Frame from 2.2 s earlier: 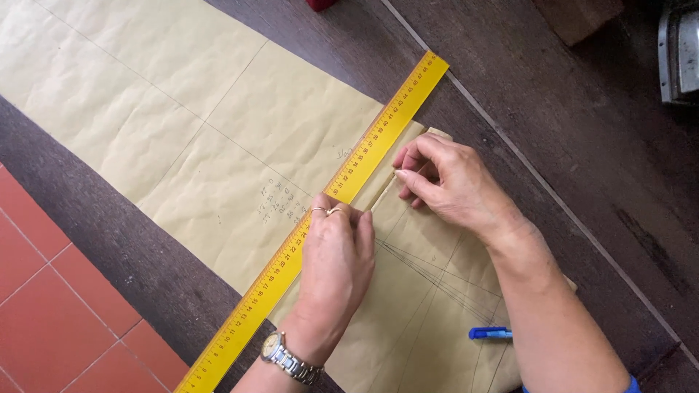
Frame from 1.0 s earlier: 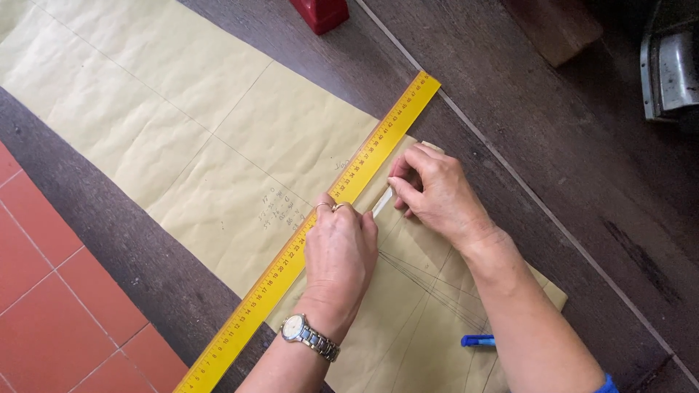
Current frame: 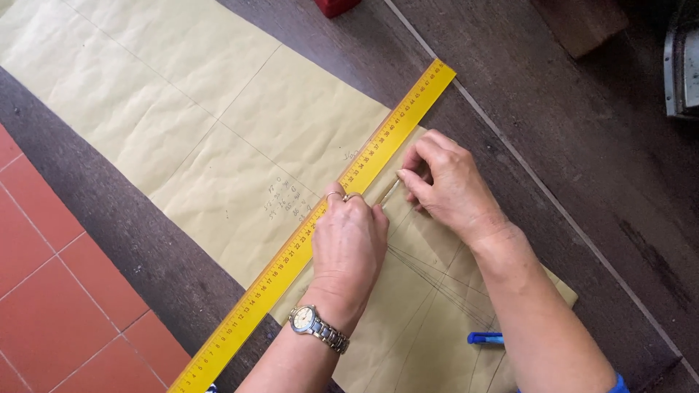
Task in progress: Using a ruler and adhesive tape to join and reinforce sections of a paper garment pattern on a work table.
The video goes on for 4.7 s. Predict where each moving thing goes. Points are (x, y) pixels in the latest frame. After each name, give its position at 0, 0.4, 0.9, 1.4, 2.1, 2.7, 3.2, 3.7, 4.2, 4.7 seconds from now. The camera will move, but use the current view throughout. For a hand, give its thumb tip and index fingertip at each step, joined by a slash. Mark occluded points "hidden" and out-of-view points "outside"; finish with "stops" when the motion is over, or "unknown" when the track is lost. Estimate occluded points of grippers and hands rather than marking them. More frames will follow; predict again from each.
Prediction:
clear tape strip: hidden hidden hidden hidden hidden hidden outside outside (384, 50) (418, 135)
left hand: (375, 210)/(362, 223) (374, 211)/(360, 220) (381, 218)/(397, 184) (376, 220)/(396, 181) (361, 252)/(377, 207) (395, 196)/(417, 149) (334, 12)/outside (333, 9)/outside (368, 12)/outside (409, 153)/(408, 142)
right hand: (405, 169)/(409, 169) (407, 172)/(412, 171) (406, 174)/(415, 168) (412, 168)/(418, 165) (416, 150)/(441, 139) (436, 47)/(427, 54) outside (353, 7)/(364, 14) (394, 65)/(393, 61) (431, 158)/(430, 159)

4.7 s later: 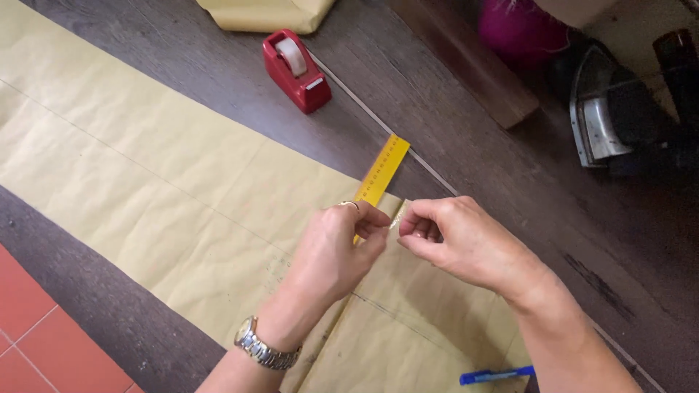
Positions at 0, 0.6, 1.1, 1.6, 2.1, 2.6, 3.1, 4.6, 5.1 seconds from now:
clear tape strip: (394, 223) (405, 233) (399, 220) stops
left hand: (389, 238)/(387, 226) (391, 245)/(391, 246) (403, 250)/(388, 220) (384, 249)/(394, 216) (393, 243)/(392, 211) (393, 241)/(391, 215) (392, 240)/(390, 216) (390, 249)/(398, 223) (390, 251)/(398, 224)
right hand: (408, 243)/(407, 243) (414, 261)/(415, 245) (461, 227)/(460, 228) (415, 221)/(407, 220) (411, 215)/(408, 219) (409, 214)/(409, 215) stops

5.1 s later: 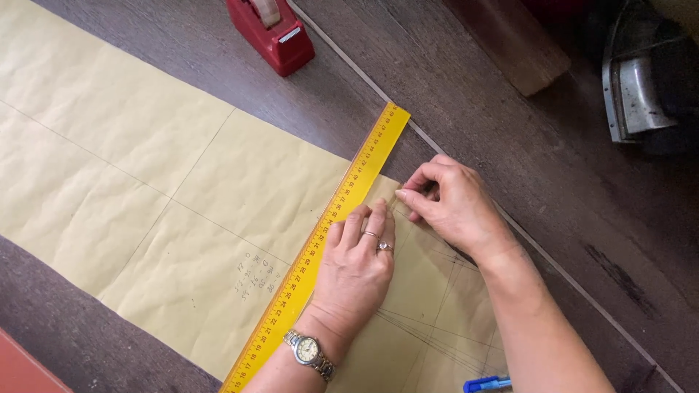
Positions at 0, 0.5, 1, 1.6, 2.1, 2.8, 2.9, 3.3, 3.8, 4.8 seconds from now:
blue pen: (497, 382) (497, 382) (497, 382) (497, 382) (497, 382) (497, 382) (504, 384) (515, 326) (555, 305) (555, 305)
left hand: (379, 242)/(388, 209) (387, 249)/(390, 227) (395, 247)/(396, 220) (395, 249)/(398, 224) (392, 255)/(399, 218) (404, 307)/(394, 247) (405, 304)/(392, 242) outside outside (361, 355)/(381, 308)
right hand: (398, 194)/(406, 200) (398, 194)/(408, 198) (399, 193)/(411, 197) (415, 173)/(437, 180) (409, 171)/(437, 180) (499, 320)/(496, 310) outside/(492, 385) (535, 360)/(528, 342) outside/(341, 381) (384, 326)/(373, 285)

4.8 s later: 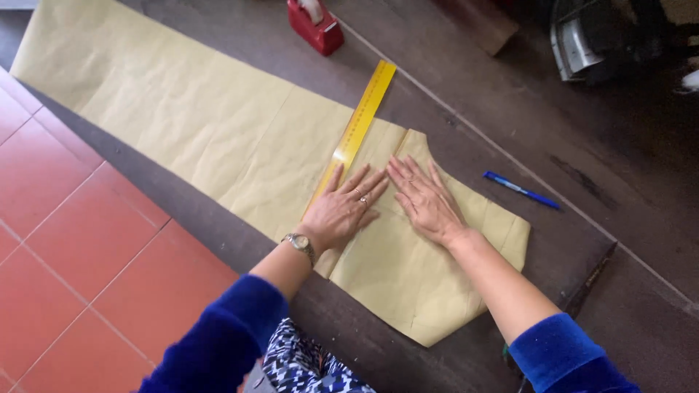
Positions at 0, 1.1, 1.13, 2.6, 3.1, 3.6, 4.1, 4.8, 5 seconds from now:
yellow ruler: (331, 178) (331, 178) (331, 178) (407, 165) (510, 97) (481, 89) stops
long paper trouser pattern with pencil notes: (262, 147) (262, 147) (262, 147) (247, 149) (240, 142) (257, 143) (251, 131) (257, 127) (257, 123)
left hand: (379, 215)/(390, 180) (347, 313)/(345, 270) (349, 312)/(344, 268) (323, 209)/(316, 183) (406, 105)/(415, 63) (219, 139)/(230, 100) (209, 125)/(224, 91) (216, 123)/(231, 93) (217, 124)/(233, 94)
right hand: (393, 195)/(385, 167) (519, 228)/(534, 211) (522, 233)/(537, 220) (503, 282)/(512, 279) (494, 304)/(497, 297) (500, 249)/(508, 251) (468, 301)/(471, 289) (473, 305)/(481, 314) (467, 312)/(477, 327)

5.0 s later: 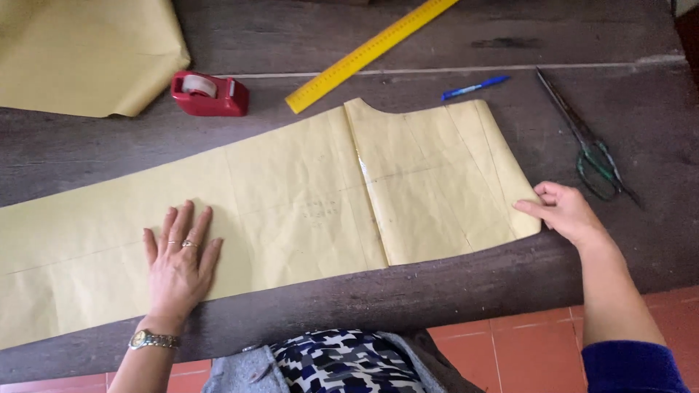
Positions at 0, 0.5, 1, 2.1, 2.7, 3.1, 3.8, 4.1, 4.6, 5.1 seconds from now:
right hand: (517, 206)/(532, 209) (518, 194)/(531, 201) (523, 192)/(531, 196) (522, 191)/(531, 198) (523, 191)/(531, 200) (524, 191)/(532, 200) (526, 189)/(534, 198) (528, 190)/(533, 195) (427, 175)/(436, 139) (430, 183)/(449, 148)

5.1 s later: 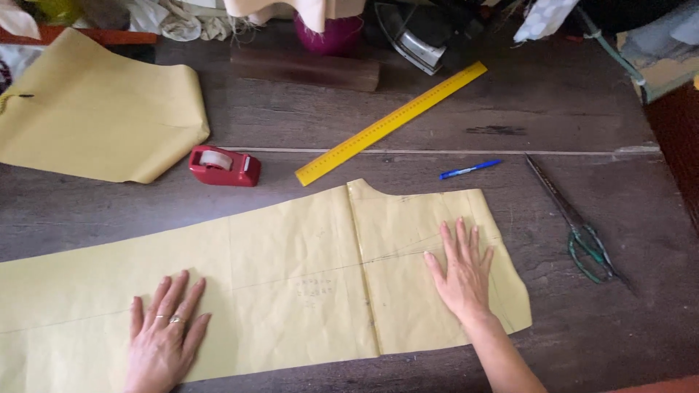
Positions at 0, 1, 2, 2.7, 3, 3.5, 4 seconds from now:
curled paper pattern piece: (107, 111) (107, 111) (83, 103) (82, 123) (139, 159) (332, 219) (344, 268)
left hand: (209, 322)/(201, 280) (202, 316)/(193, 277) (143, 186)/(152, 136) (176, 219)/(179, 184) (122, 256)/(86, 210) (123, 355)/(126, 316) (154, 270)/(129, 251)
right hand: (427, 255)/(445, 221) (435, 256)/(450, 224) (439, 233)/(441, 208) (171, 155)/(201, 125) (183, 152)/(195, 132) (508, 194)/(488, 175) (547, 282)/(524, 267)

